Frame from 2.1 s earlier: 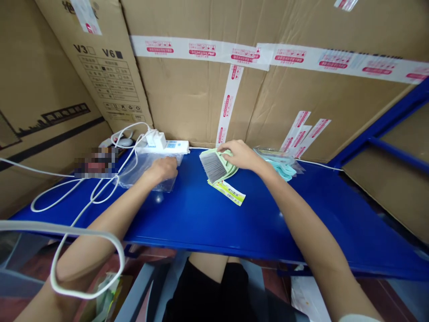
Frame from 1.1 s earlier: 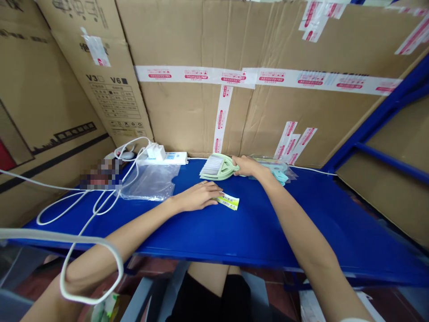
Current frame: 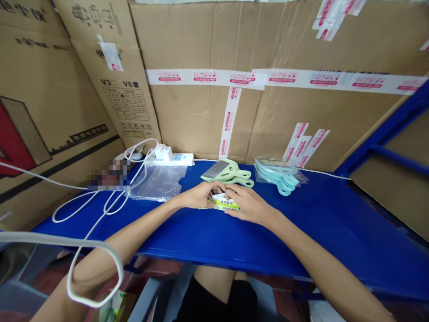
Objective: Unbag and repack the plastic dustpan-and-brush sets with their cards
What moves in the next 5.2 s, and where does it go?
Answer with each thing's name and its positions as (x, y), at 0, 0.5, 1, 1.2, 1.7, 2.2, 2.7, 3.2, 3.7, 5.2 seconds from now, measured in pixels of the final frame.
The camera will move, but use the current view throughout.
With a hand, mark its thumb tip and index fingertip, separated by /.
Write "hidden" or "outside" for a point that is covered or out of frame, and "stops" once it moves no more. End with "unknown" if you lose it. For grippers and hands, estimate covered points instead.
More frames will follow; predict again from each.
green hand brushes with grey bristles: (225, 171) (225, 171) (225, 171) (225, 171) (225, 171) (225, 171) (225, 171) (220, 168) (219, 165) (251, 140)
light green dustpan: (227, 176) (227, 176) (227, 176) (227, 176) (227, 176) (227, 176) (224, 179) (217, 178) (216, 176) (214, 149)
yellow-green label card: (225, 202) (215, 197) (222, 194) (221, 193) (230, 198) (296, 211) (302, 213) (311, 215) stops
left hand: (212, 204)/(225, 194) (220, 195)/(222, 188) (216, 200)/(222, 189) (217, 200)/(223, 186) (224, 200)/(222, 197) (221, 189)/(225, 184) (211, 183)/(214, 177) (209, 181)/(212, 177) (208, 173)/(208, 172) (200, 161)/(195, 162)
right hand: (227, 209)/(223, 197) (231, 197)/(224, 195) (232, 199)/(230, 195) (234, 199)/(230, 194) (229, 206)/(228, 201) (294, 217)/(298, 213) (244, 182)/(243, 176) (229, 180)/(228, 175) (225, 180)/(225, 175) (247, 155)/(254, 153)

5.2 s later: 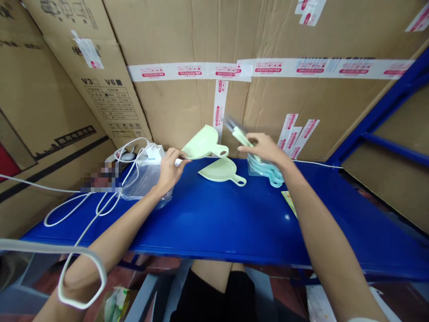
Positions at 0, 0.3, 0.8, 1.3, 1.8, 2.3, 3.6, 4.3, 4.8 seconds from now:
green hand brushes with grey bristles: (239, 134) (254, 125) (245, 140) (234, 159) stops
light green dustpan: (203, 145) (222, 168) (215, 169) (211, 165) (205, 161) stops
light green dustpan: (219, 170) (219, 170) (214, 175) (213, 172) (207, 167) (202, 168) stops
light blue dustpan-and-brush set: (265, 168) (265, 168) (265, 168) (265, 168) (265, 168) (265, 168) (265, 162) (275, 160) (248, 177)
clear plastic bag: (263, 165) (263, 165) (263, 165) (263, 165) (263, 165) (263, 165) (262, 160) (272, 162) (245, 182)
left hand: (191, 158)/(186, 160) (207, 177)/(207, 176) (198, 171)/(201, 174) (202, 185)/(208, 185) (200, 181)/(197, 178) (207, 180)/(202, 179) (206, 173)/(203, 169) (200, 167)/(200, 169) (211, 181)/(216, 172)
right hand: (237, 149)/(244, 147) (247, 141)/(259, 142) (239, 152)/(244, 151) (231, 170)/(235, 167) (229, 173)/(232, 171) (231, 173)/(228, 166) (262, 150)/(271, 149) (294, 156)/(299, 156) (270, 162)/(278, 152)

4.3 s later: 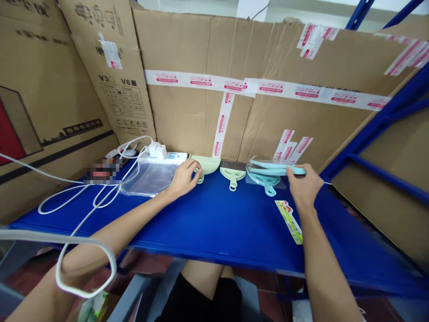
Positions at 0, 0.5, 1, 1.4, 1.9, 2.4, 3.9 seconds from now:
yellow-green label card: hidden (221, 182) (223, 178) (225, 187) (229, 186) (227, 188) (225, 189)
light blue dustpan-and-brush set: (271, 169) (247, 182) (248, 184) (242, 190) (244, 191) (240, 193) (240, 191)
clear plastic bag: (268, 171) (245, 187) (245, 188) (240, 194) (242, 196) (238, 198) (236, 195)
left hand: (201, 169)/(201, 171) (212, 183)/(217, 175) (213, 192)/(215, 184) (211, 187)/(219, 186) (206, 211)/(223, 186) (214, 205)/(224, 187) (216, 201)/(223, 185)
right hand: (289, 167)/(293, 168) (267, 170)/(275, 162) (272, 170)/(277, 166) (265, 173)/(270, 169) (265, 173)/(270, 170) (262, 174)/(267, 171) (261, 174)/(266, 171)

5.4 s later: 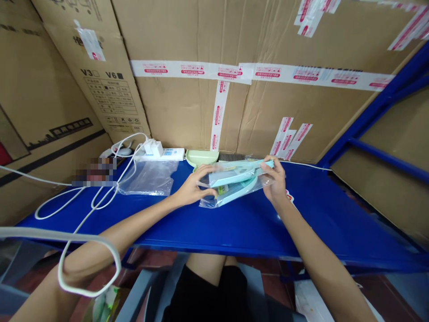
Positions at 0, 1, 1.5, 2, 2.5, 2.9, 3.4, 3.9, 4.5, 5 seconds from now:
yellow-green label card: (219, 183) (210, 173) (192, 151) (209, 169) (218, 186) (222, 198) (234, 176) (226, 177) (229, 176) (259, 181)
light blue dustpan-and-brush set: (237, 181) (245, 174) (221, 194) (218, 202) stops
clear plastic bag: (233, 185) (241, 178) (215, 201) (214, 208) stops
left hand: (219, 195)/(223, 169) (204, 173)/(212, 171) (189, 151)/(182, 148) (206, 166)/(198, 159) (217, 179)/(209, 173) (224, 191)/(221, 178) (217, 181)/(221, 170) (209, 174)/(219, 169) (211, 173)/(217, 171) (208, 175)/(218, 171)
right hand: (260, 164)/(266, 163) (272, 159)/(277, 159) (246, 183)/(251, 177) (246, 176)/(249, 174) (233, 189)/(229, 187) (225, 201)/(219, 200) (235, 175)/(240, 160) (241, 172)/(240, 167) (243, 172)/(242, 168) (271, 175)/(273, 168)

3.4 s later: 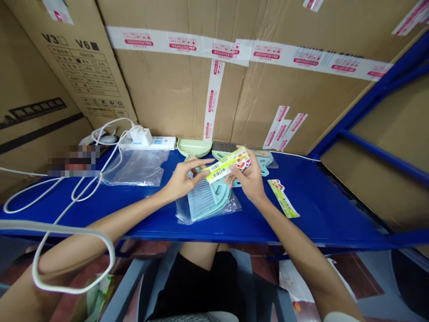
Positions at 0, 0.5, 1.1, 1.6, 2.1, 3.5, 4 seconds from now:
yellow-green label card: (228, 165) (220, 164) (227, 163) (255, 168) (285, 196) (278, 197) (278, 197)
left hand: (210, 171)/(215, 159) (202, 163)/(212, 158) (204, 162)/(210, 160) (201, 164)/(212, 160) (199, 169)/(209, 171) (197, 165)/(200, 167) (208, 177)/(207, 171)
right hand: (229, 164)/(235, 149) (235, 161)/(234, 156) (237, 161)/(237, 157) (266, 164)/(268, 157) (279, 182)/(277, 181) (234, 170)/(239, 171) (235, 179)/(234, 171)

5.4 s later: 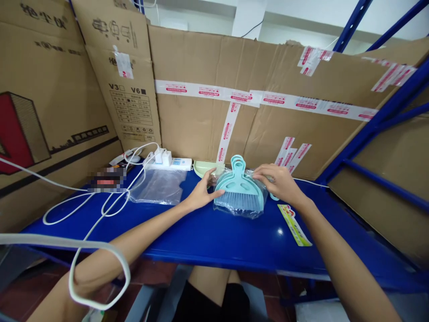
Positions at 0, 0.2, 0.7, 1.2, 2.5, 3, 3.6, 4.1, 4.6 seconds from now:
light blue dustpan-and-brush set: (239, 189) (240, 189) (236, 191) (235, 212) stops
clear plastic bag: (239, 192) (240, 191) (239, 169) (278, 114) (197, 165) (162, 183) (159, 185) (160, 186) (166, 185)
left hand: (225, 191)/(217, 168) (223, 189)/(217, 169) (223, 190)/(216, 164) (230, 203)/(228, 200) (189, 164)/(183, 161) (159, 165)/(151, 167) (167, 181)/(152, 174) (155, 183)/(150, 175) (167, 184)/(154, 172)
right hand: (253, 175)/(252, 181) (251, 173)/(251, 179) (254, 155)/(253, 161) (323, 123)/(319, 133) (214, 174)/(209, 159) (175, 194)/(173, 182) (159, 186)/(163, 178) (150, 196)/(159, 180) (163, 194)/(179, 181)

